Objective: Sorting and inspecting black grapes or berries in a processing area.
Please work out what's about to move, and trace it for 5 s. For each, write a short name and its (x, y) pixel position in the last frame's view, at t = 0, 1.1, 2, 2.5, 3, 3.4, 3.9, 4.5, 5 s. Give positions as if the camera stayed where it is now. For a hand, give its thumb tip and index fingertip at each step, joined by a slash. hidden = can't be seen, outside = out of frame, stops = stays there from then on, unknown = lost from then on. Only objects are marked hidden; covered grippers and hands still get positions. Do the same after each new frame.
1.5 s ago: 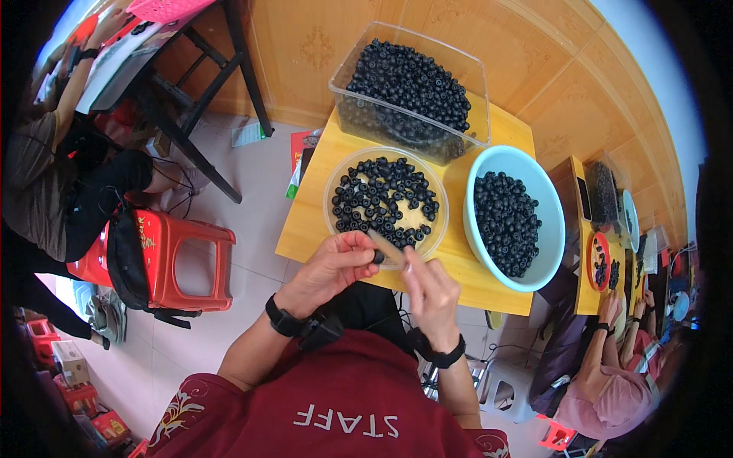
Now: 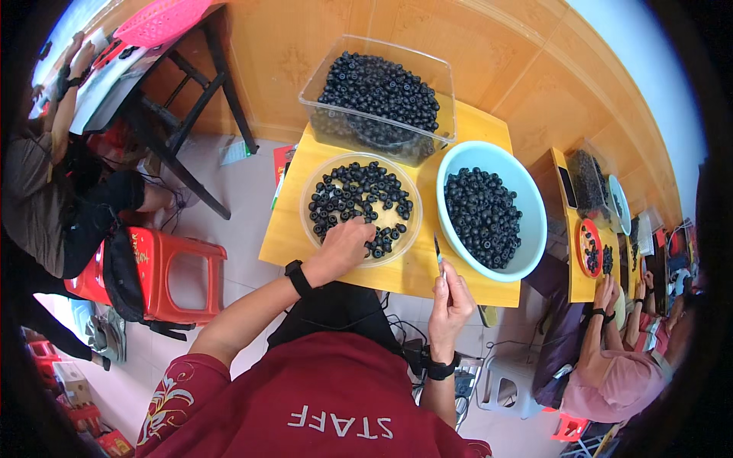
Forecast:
small metal knife: (440, 260) hidden (398, 244) (408, 256) (481, 278) (451, 267) (435, 265) (375, 263) (376, 263)
black berry: hidden (359, 250) (347, 254) (341, 241) hidden hidden hidden hidden hidden
left hand: (362, 248)/(367, 238) (345, 247)/(354, 239) (339, 251)/(344, 246) (348, 245)/(342, 234) (471, 203)/(470, 200) (369, 237)/(370, 228) (374, 246)/(373, 235) (361, 247)/(371, 237) (359, 251)/(365, 241)

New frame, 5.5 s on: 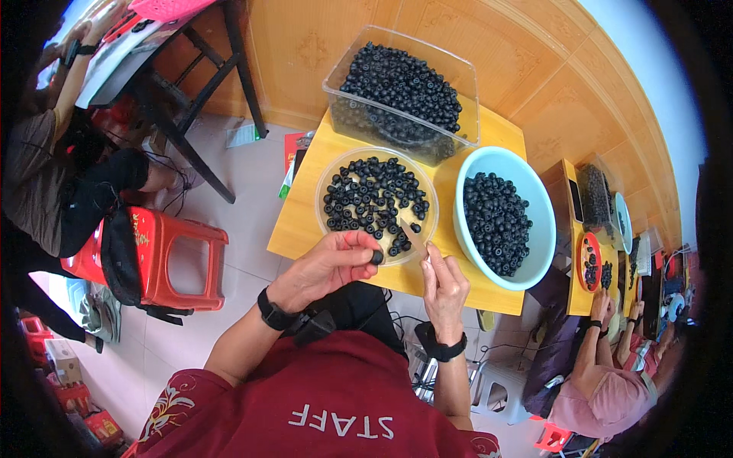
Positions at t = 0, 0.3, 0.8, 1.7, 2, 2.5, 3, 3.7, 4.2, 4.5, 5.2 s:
small metal knife: (419, 244) (429, 247) (481, 267) (451, 268) (443, 264) (389, 264) (391, 263) (398, 248) (421, 255) (450, 267) (461, 273)
black berry: (377, 258) (382, 242) hidden hidden hidden hidden hidden hidden hidden hidden hidden
black berry: hidden hidden hidden (395, 241) (394, 234) (390, 247) (386, 248) (377, 258) (375, 243) hidden hidden
left hand: (368, 250)/(376, 245) (374, 243)/(381, 232) (437, 223)/(442, 216) (391, 245)/(399, 237) (393, 236)/(399, 230) (377, 244)/(390, 236) (373, 245)/(382, 237) (366, 252)/(374, 246) (368, 246)/(374, 234) (390, 234)/(388, 224) (386, 244)/(390, 237)
right hand: (424, 259)/(429, 242) (435, 267)/(440, 250) (477, 293)/(484, 276) (452, 289)/(458, 273) (445, 285)/(450, 268) (396, 281)/(405, 257) (399, 280)/(406, 257) (404, 272)/(409, 251) (427, 272)/(432, 256) (453, 287)/(458, 271) (461, 293)/(465, 277)

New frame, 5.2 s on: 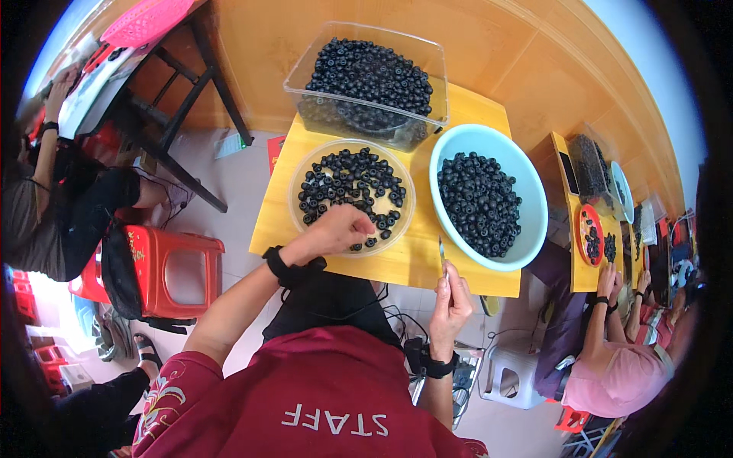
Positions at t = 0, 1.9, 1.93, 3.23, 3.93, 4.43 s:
small metal knife: (443, 261) (361, 256) (361, 256) (422, 261) (417, 257) (365, 254)
black berry: hidden hidden hidden hidden (372, 242) (346, 235)
left hand: (364, 238)/(369, 231) (338, 239)/(349, 234) (338, 239)/(348, 234) (384, 233)/(388, 225) (369, 249)/(374, 243) (336, 236)/(349, 227)
right hand: (445, 281)/(448, 264) (372, 271)/(373, 246) (372, 270)/(373, 246) (429, 280)/(431, 269) (422, 276)/(425, 264) (377, 273)/(379, 250)

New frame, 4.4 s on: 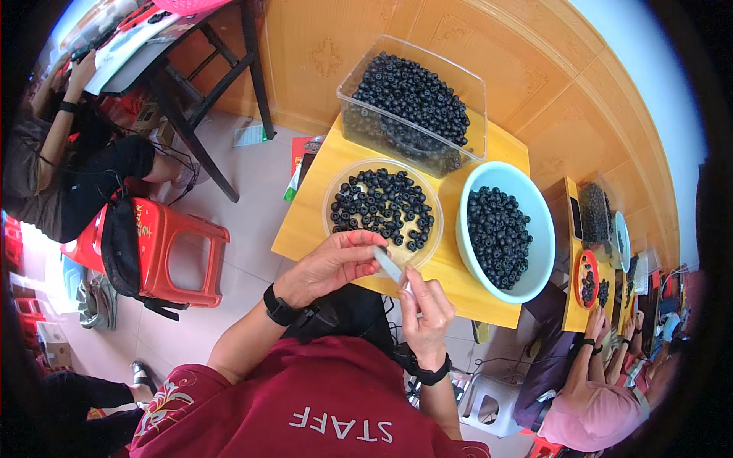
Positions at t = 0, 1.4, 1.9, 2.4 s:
small metal knife: (395, 271) (424, 254) (470, 276) (460, 282)
black berry: (381, 251) (378, 270) (438, 247) hidden
left hand: (372, 250)/(384, 243) (368, 263)/(377, 257) (434, 243)/(440, 239) (390, 245)/(395, 242)
right hand: (403, 291)/(411, 269) (427, 272)/(432, 257) (467, 300)/(472, 285) (460, 301)/(464, 287)

